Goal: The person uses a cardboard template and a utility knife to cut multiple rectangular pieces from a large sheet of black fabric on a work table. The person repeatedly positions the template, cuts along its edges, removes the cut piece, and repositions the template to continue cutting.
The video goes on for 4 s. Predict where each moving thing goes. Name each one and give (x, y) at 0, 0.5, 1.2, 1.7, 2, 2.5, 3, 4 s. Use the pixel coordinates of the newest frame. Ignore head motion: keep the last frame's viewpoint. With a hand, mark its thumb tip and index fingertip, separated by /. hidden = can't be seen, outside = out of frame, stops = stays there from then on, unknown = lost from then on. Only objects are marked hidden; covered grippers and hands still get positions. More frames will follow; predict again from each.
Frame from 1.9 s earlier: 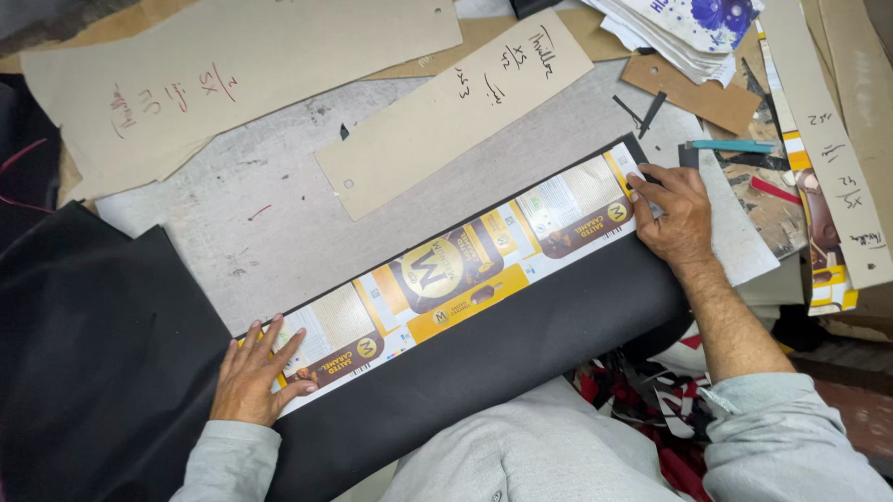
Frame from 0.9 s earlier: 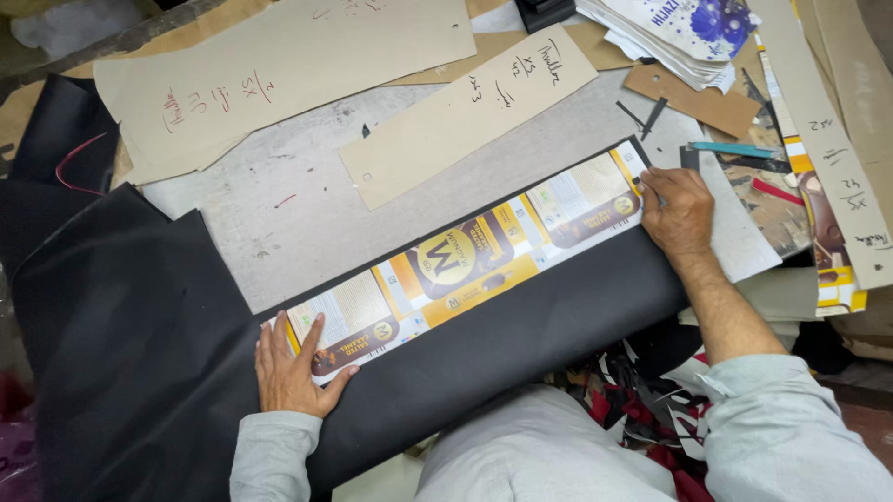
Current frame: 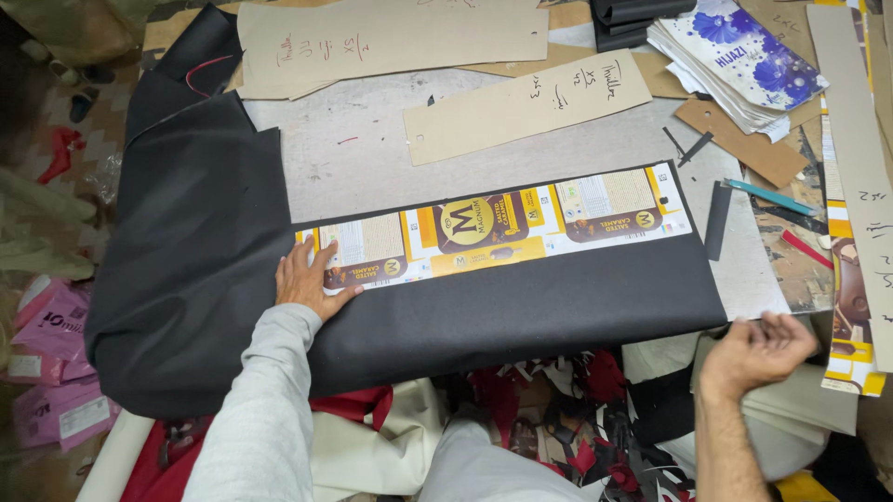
large black fabric sheet: (258, 286) (337, 318) (352, 334) (346, 325) (341, 323) (264, 270) (251, 265) (251, 265)
left hand: (371, 288)/(341, 231) (378, 293)/(340, 233) (378, 298)/(342, 240) (372, 293)/(339, 235) (365, 291)/(335, 238) (359, 301)/(332, 251) (357, 303)/(330, 249) (356, 308)/(329, 251)
right hand: (746, 309)/(795, 301) (603, 338)/(593, 313) (612, 392)/(619, 366) (704, 303)/(756, 290) (679, 269)/(717, 262) (688, 254)/(709, 251) (658, 238)/(669, 220) (651, 172)/(649, 163)

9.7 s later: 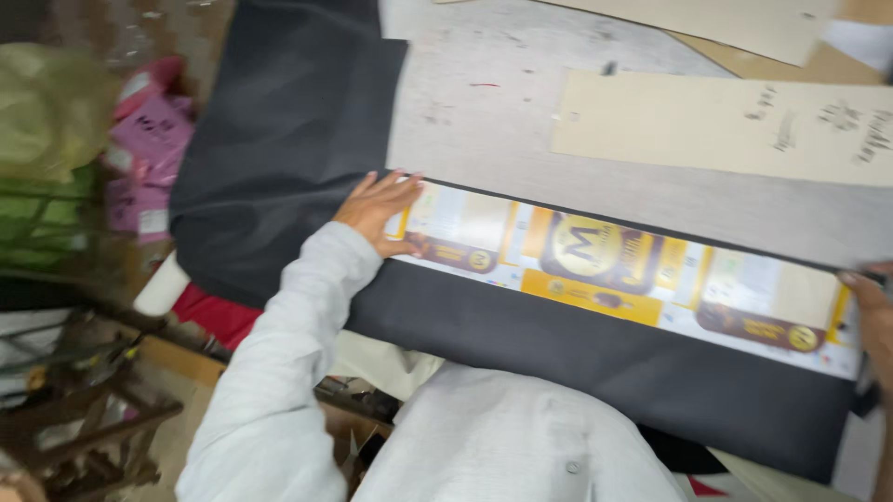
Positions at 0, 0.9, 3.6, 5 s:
yellow and white printed cardboard template: (614, 272) (594, 259) stops
teal utility knife: hidden outside (604, 166) (394, 171)
left hand: (416, 255)/(420, 184) (407, 264)/(410, 191) (494, 281)/(457, 204) (492, 279)/(429, 203)

